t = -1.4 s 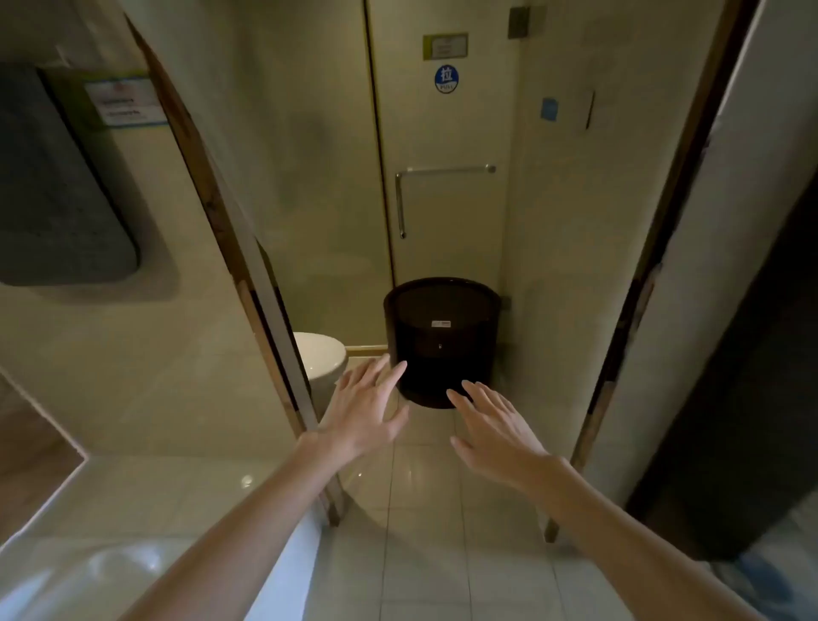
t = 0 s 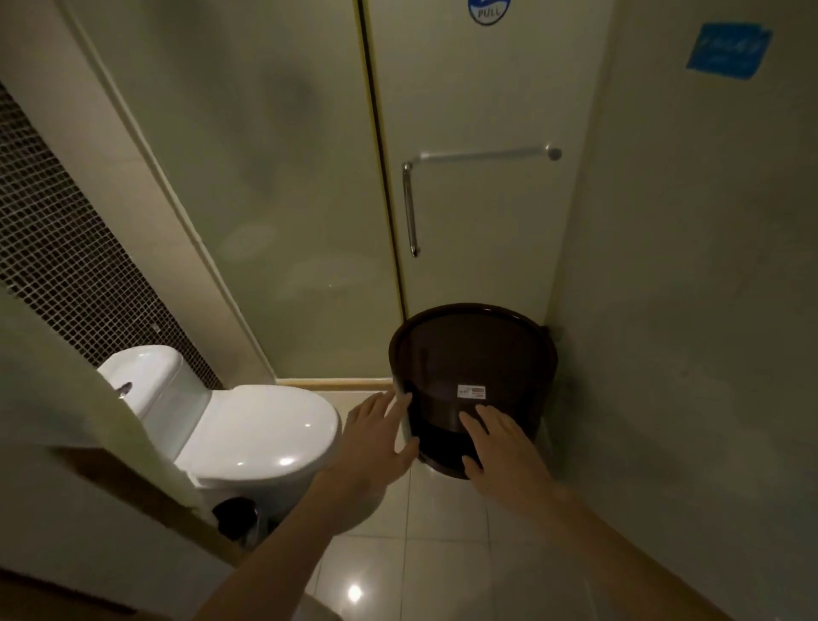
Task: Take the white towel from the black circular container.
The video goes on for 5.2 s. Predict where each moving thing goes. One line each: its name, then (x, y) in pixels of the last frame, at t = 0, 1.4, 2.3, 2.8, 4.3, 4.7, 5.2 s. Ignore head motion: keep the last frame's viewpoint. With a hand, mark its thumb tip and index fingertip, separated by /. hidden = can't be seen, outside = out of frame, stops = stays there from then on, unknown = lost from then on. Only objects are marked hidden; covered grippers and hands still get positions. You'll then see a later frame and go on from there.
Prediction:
dark curved wooden drawer: (468, 423) (468, 423) (467, 419) (472, 432) (469, 467) stops
left hand: (418, 433)/(409, 388) (451, 380)/(453, 361) (468, 383)/(466, 369) (467, 386)/(465, 370) (466, 384)/(465, 370) (470, 398)/(467, 387) (465, 433)/(471, 424)
right hand: (459, 451)/(460, 407) (463, 436)/(465, 420) (463, 423)/(467, 429) (463, 438)/(466, 443) (466, 489)/(470, 493) (461, 479)/(468, 486) (469, 447)/(467, 433)

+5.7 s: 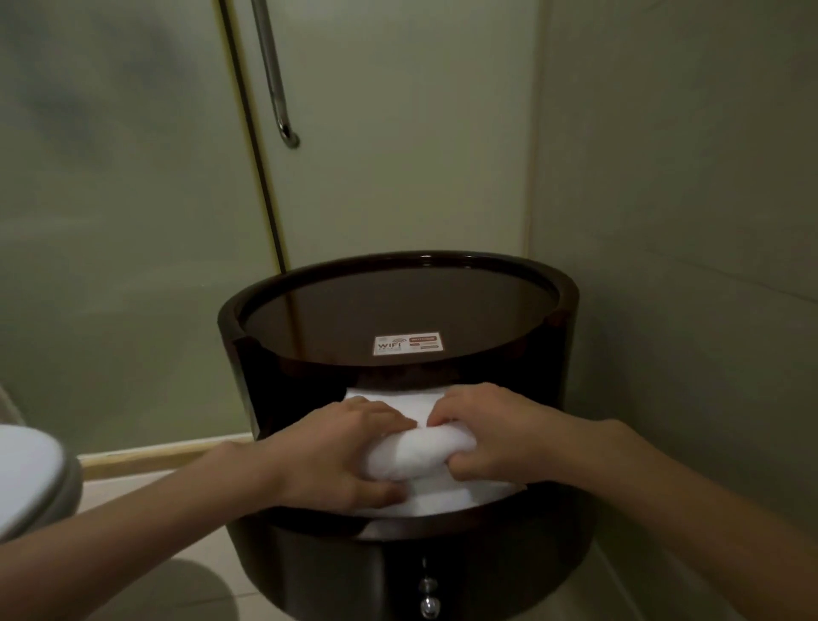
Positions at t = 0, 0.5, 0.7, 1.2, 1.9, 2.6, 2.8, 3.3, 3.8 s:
white folded towel: (419, 451) (414, 366) (410, 344) (394, 227) (408, 310) (409, 319) stops
white folded towel: (447, 499) (447, 499) (447, 499) (447, 499) (447, 499) (447, 499) (447, 499) (409, 461) (402, 452)
left hand: (411, 491)/(427, 422) (376, 352)/(382, 332) (378, 301)/(383, 286) (366, 223)/(377, 200) (406, 324)/(413, 297) (399, 357)/(407, 306) (400, 373)/(405, 311) stops
right hand: (437, 464)/(416, 429) (427, 349)/(410, 317) (433, 320)/(428, 295) (422, 217)/(419, 194) (420, 331)/(416, 300) (430, 418)/(414, 393) (430, 483)/(411, 454) (430, 505)/(400, 477) (433, 493)/(400, 436)

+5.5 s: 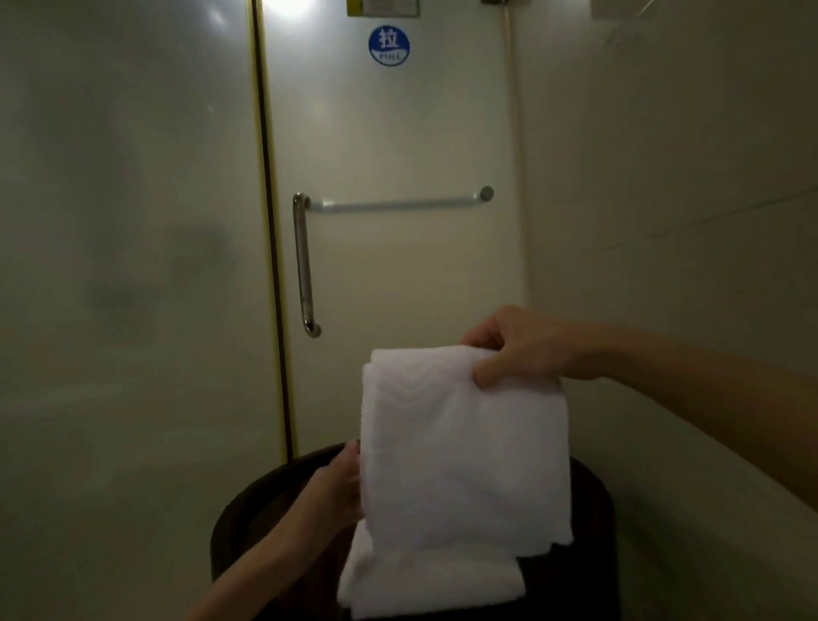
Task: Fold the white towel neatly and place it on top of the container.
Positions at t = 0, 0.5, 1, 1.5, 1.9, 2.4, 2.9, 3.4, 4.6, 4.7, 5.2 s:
white folded towel: (464, 448) (419, 452) (415, 484) (416, 506) (423, 523) (421, 534) (431, 551) stops
left hand: (374, 459)/(402, 469) (369, 463)/(377, 440) (386, 446)/(386, 428) (365, 457)/(383, 446) (420, 496)/(427, 469) (421, 501)/(425, 473) (420, 504)/(425, 477) (421, 505)/(424, 479) (422, 512)/(423, 480) (422, 507)/(424, 475) (427, 466)/(417, 521)
right hand: (473, 378)/(456, 374) (461, 443)/(436, 418) (445, 523)/(433, 505) (447, 534)/(424, 500) (442, 549)/(422, 516) (478, 536)/(456, 521) (470, 609)/(442, 583) outside outside outside/(419, 592) (477, 501)/(456, 474)

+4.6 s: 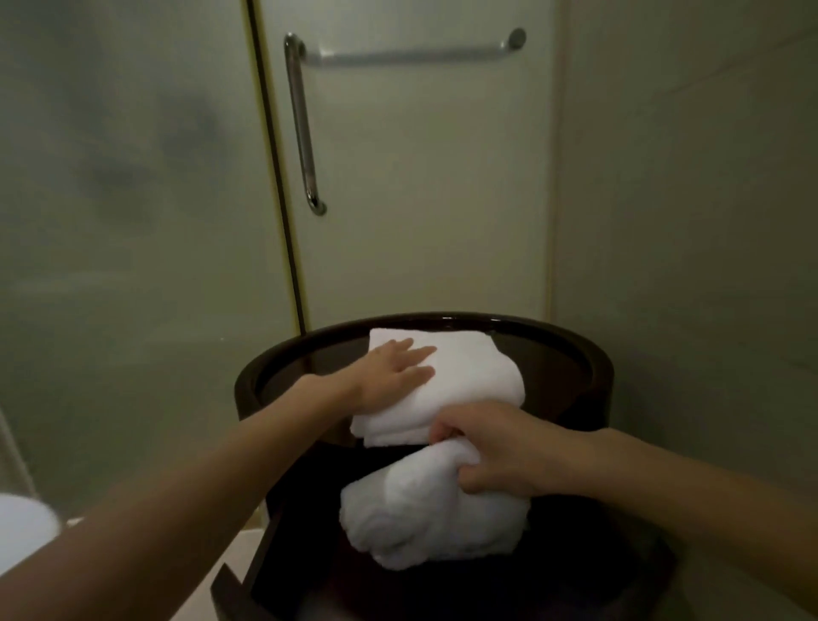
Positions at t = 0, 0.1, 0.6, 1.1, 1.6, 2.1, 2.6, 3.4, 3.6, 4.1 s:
white folded towel: (435, 506) (445, 507) (469, 431) (475, 376) (465, 271) (425, 257) (432, 333) (441, 332) (442, 339) (442, 343)
left hand: (429, 368)/(431, 344) (430, 364)/(432, 339) (438, 309)/(426, 361) (442, 311)/(433, 300) (428, 193)/(409, 195) (390, 242)/(392, 217) (410, 374)/(421, 304) (441, 325)/(440, 290) (439, 328)/(438, 295) (443, 340)/(440, 306)
right hand: (448, 474)/(428, 451) (447, 456)/(426, 424) (485, 346)/(467, 322) (492, 282)/(475, 267) (499, 201)/(505, 177) (471, 246)/(464, 222) (480, 352)/(461, 326) (480, 353)/(466, 313) (462, 354)/(456, 306) (469, 370)/(459, 318)

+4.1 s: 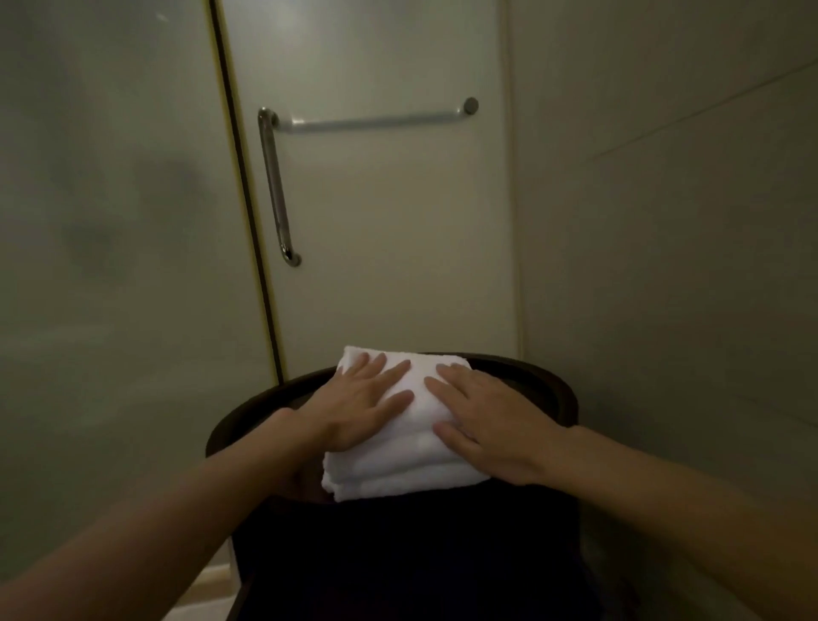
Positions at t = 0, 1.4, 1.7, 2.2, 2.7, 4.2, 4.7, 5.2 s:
dark curved wooden drawer: (415, 595) outside outside outside (404, 585) (410, 571) stops
white folded towel: (406, 481) (406, 481) (406, 481) (406, 481) (406, 481) (406, 481) (415, 475) (413, 462)
white folded towel: (403, 453) (403, 453) (403, 453) (403, 453) (403, 453) (403, 453) (413, 444) (414, 434)
left hand: (409, 393)/(408, 358) (409, 397)/(404, 371) (409, 399)/(405, 371) (407, 395)/(407, 369) (410, 395)/(408, 369) (368, 395)/(341, 367) (391, 518)/(384, 392) (386, 471)/(411, 374)
right hand: (434, 422)/(424, 370) outside outside/(412, 582) (428, 591)/(419, 513) (423, 545)/(416, 486) (452, 419)/(479, 356) (460, 505)/(435, 385) (454, 455)/(424, 378)

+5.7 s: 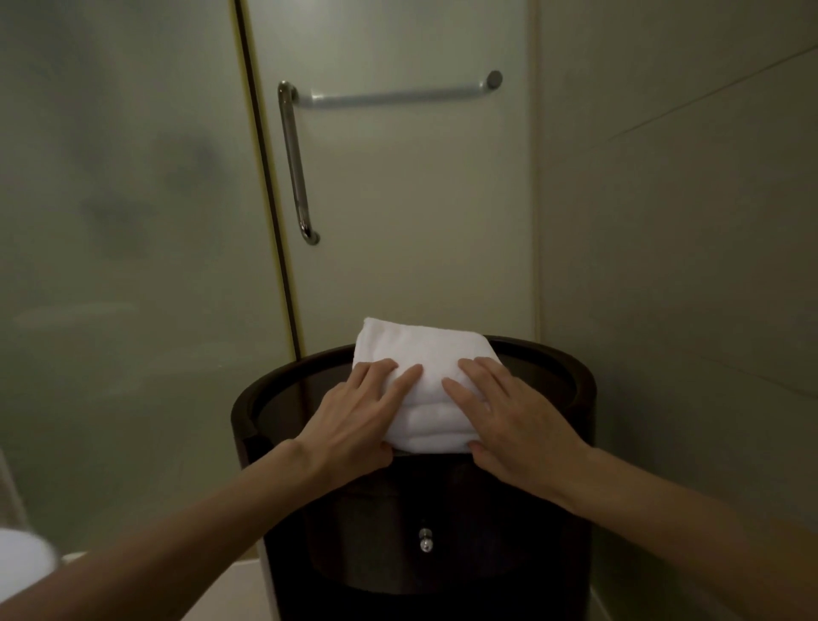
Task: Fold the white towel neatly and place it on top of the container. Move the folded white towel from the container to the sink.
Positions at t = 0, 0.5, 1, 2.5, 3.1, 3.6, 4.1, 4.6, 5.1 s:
white folded towel: (431, 442) (433, 467) (429, 468) (401, 340) outside outside outside outside outside
white folded towel: (431, 417) (433, 439) (426, 437) (401, 296) outside outside outside outside outside
white folded towel: (427, 362) (427, 375) (421, 373) (396, 255) outside outside outside outside outside
left hand: (391, 445)/(415, 361) (387, 471)/(414, 379) (388, 505)/(409, 381) (376, 321)/(384, 237) outside outside outside outside outside
right hand: (482, 458)/(455, 383) (484, 496)/(460, 404) (466, 472)/(447, 379) (426, 322)/(418, 252) outside outside outside outside outside

